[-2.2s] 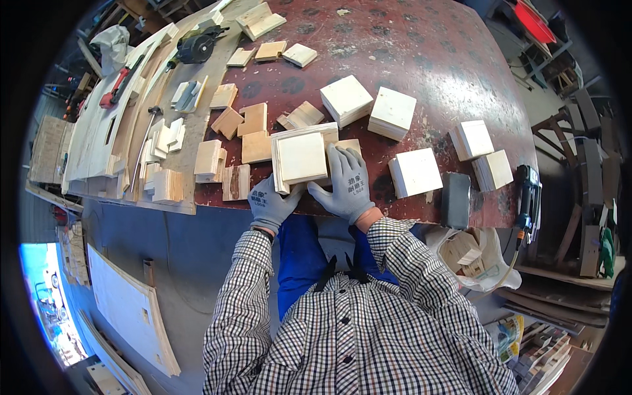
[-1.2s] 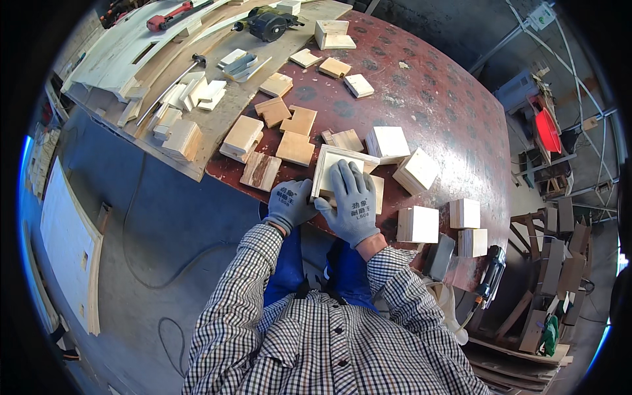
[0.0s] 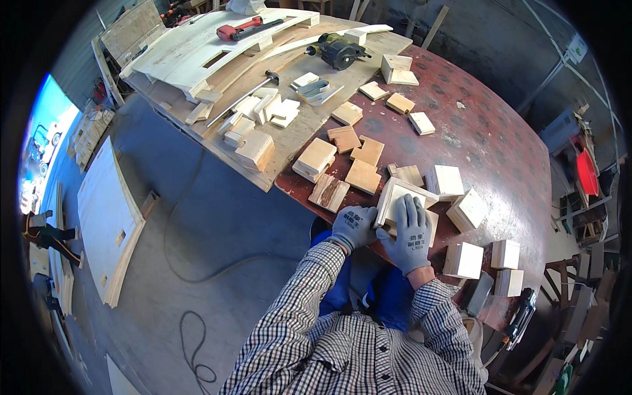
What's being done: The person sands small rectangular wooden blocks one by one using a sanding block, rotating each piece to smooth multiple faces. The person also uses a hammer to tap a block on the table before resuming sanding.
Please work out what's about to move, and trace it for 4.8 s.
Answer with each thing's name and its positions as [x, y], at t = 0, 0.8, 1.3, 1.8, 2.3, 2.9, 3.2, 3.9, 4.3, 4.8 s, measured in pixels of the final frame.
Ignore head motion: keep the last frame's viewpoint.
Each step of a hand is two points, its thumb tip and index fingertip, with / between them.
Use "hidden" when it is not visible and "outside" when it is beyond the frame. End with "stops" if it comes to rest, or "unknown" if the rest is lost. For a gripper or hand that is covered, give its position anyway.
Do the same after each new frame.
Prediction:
layered plywood cube block: [463, 261] [463, 261] [463, 261] [463, 261] [448, 260] [379, 277] [373, 282] [401, 312] [402, 310] [377, 271]
dark gray sanding block: [478, 294] [478, 294] [478, 294] [478, 294] [478, 294] [478, 287] [476, 283] [479, 293] [452, 293] [443, 293]
left hand: [381, 228]/[372, 218] [382, 226]/[373, 218] [384, 229]/[373, 218] [378, 216]/[364, 208] [352, 247]/[347, 228] [365, 290]/[350, 233] [388, 316]/[327, 242] [404, 336]/[372, 297] [407, 321]/[402, 291] [362, 282]/[348, 221]
right hand: [381, 231]/[402, 200] [382, 231]/[402, 201] [381, 232]/[401, 201] [431, 258]/[474, 251] [435, 269]/[472, 255] [468, 284]/[493, 282] [461, 287]/[488, 282] [470, 300]/[492, 279] [411, 326]/[458, 284] [429, 310]/[454, 269]

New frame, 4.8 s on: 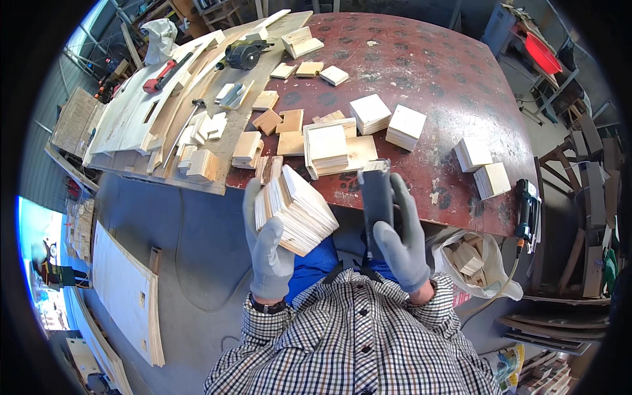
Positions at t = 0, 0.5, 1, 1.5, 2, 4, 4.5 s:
layered plywood cube block: [295, 210] [293, 235] [298, 225] [292, 217] [289, 218] [301, 218] [305, 222]
dark gray sanding block: [377, 207] [323, 223] [345, 199] [350, 189] [345, 188] [345, 212] [346, 205]
left hand: [274, 222]/[261, 181] [263, 221]/[287, 190] [246, 220]/[282, 189] [250, 217]/[283, 187] [247, 218]/[284, 190] [268, 230]/[264, 194] [271, 224]/[279, 193]
right hand: [374, 231]/[390, 182] [330, 256]/[333, 200] [344, 220]/[353, 174] [340, 213]/[360, 167] [334, 215]/[354, 169] [350, 222]/[350, 181] [347, 219]/[360, 182]

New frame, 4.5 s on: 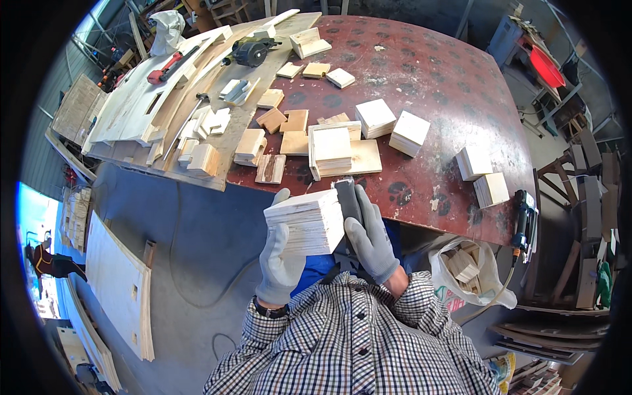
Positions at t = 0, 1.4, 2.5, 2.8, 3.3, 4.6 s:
layered plywood cube block: [306, 222] [307, 234] [302, 212] [296, 210] [313, 232] [311, 223]
dark gray sanding block: [348, 207] [362, 194] [357, 206] [357, 205] [352, 183] [349, 206]
left hand: [272, 222]/[281, 192] [261, 230]/[287, 196] [267, 212]/[305, 195] [255, 214]/[293, 190] [285, 233]/[292, 195] [293, 228]/[282, 193]
right hand: [348, 221]/[363, 185] [363, 210]/[377, 172] [346, 235]/[359, 200] [356, 233]/[369, 194] [358, 204]/[364, 161] [358, 217]/[363, 171]

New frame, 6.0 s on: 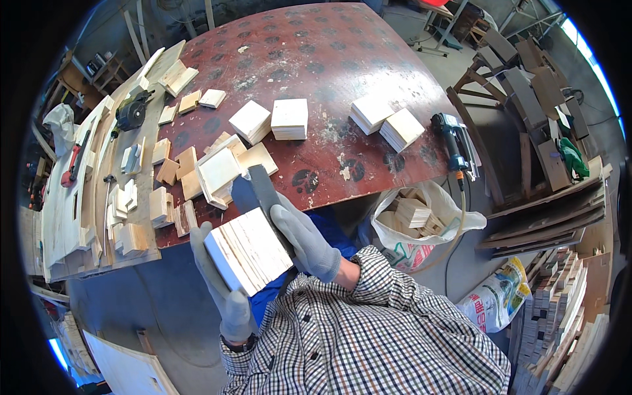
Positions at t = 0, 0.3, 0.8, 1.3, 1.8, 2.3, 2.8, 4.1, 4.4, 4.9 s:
layered plywood cube block: [249, 252] [239, 268] [230, 257] [205, 253] [201, 251] [215, 253] [224, 262] [208, 250] [202, 265] [221, 269]
dark gray sanding block: [261, 201] [247, 217] [250, 214] [231, 237] [229, 242] [232, 233] [214, 228] [234, 216] [222, 249] [231, 207]
left hand: [233, 299]/[195, 231] [267, 294]/[190, 246] [216, 286]/[211, 259] [187, 265]/[194, 238] [178, 264]/[195, 233] [194, 269]/[205, 244] [209, 268]/[212, 240] [233, 264]/[175, 254] [249, 270]/[166, 269] [260, 282]/[186, 279]
right hand: [275, 208]/[256, 188] [259, 228]/[242, 203] [258, 238]/[257, 188] [249, 270]/[229, 221] [246, 277]/[229, 224] [249, 260]/[235, 204] [233, 260]/[211, 210] [248, 247]/[233, 200] [244, 276]/[218, 230] [242, 234]/[233, 181]

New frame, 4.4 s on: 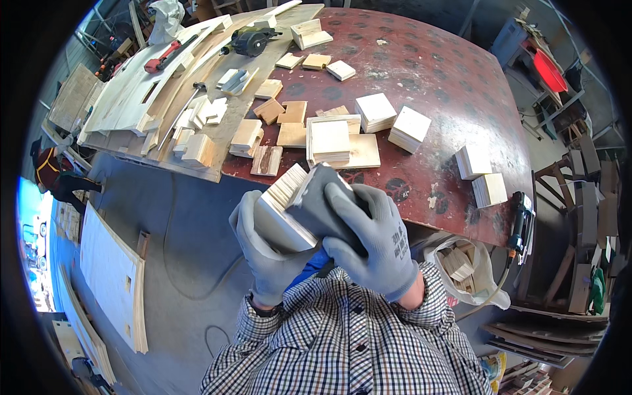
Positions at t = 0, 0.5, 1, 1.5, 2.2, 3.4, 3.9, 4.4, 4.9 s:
layered plywood cube block: [288, 210] [307, 224] [286, 204] [321, 214] [317, 233] [286, 217] [294, 223] [304, 234] [295, 225]
dark gray sanding block: [326, 207] [351, 176] [362, 202] [364, 191] [358, 199] [322, 223] [330, 204] [332, 199] [327, 223]
left hand: [327, 239]/[249, 194] [329, 255]/[273, 215] [299, 226]/[255, 183] [309, 224]/[288, 190] [304, 230]/[292, 186] [269, 207]/[281, 185] [265, 206]/[288, 189] [282, 215]/[299, 199] [293, 221]/[288, 192]
right hand: [329, 242]/[335, 189] [348, 205]/[365, 155] [362, 223]/[379, 180] [363, 213]/[378, 171] [358, 230]/[374, 181] [325, 266]/[334, 208] [330, 239]/[341, 184] [332, 232]/[342, 177] [333, 267]/[336, 207]

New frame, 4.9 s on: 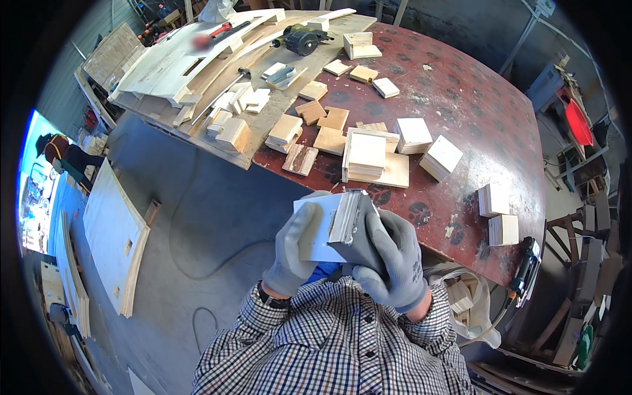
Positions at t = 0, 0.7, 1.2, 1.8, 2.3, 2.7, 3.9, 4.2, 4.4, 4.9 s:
layered plywood cube block: [322, 227] [309, 202] [345, 202] [339, 230] [333, 227] [331, 230] [341, 235] [307, 193] [321, 212] [329, 221]
dark gray sanding block: [357, 231] [346, 233] [384, 193] [383, 199] [377, 201] [379, 192] [400, 190] [359, 233] [373, 192] [391, 207]
left hand: [322, 223]/[321, 195] [320, 219]/[303, 188] [323, 211]/[344, 198] [326, 218]/[330, 191] [318, 217]/[325, 191] [305, 213]/[320, 191] [292, 209]/[333, 190] [288, 208]/[313, 186] [295, 214]/[307, 191] [294, 204]/[311, 179]
right hand: [353, 274]/[369, 217] [354, 272]/[364, 213] [374, 223]/[401, 180] [371, 229]/[399, 186] [370, 233]/[397, 182] [373, 212]/[395, 173] [410, 203]/[405, 167] [373, 247]/[367, 203] [393, 201]/[377, 169] [402, 222]/[396, 182]

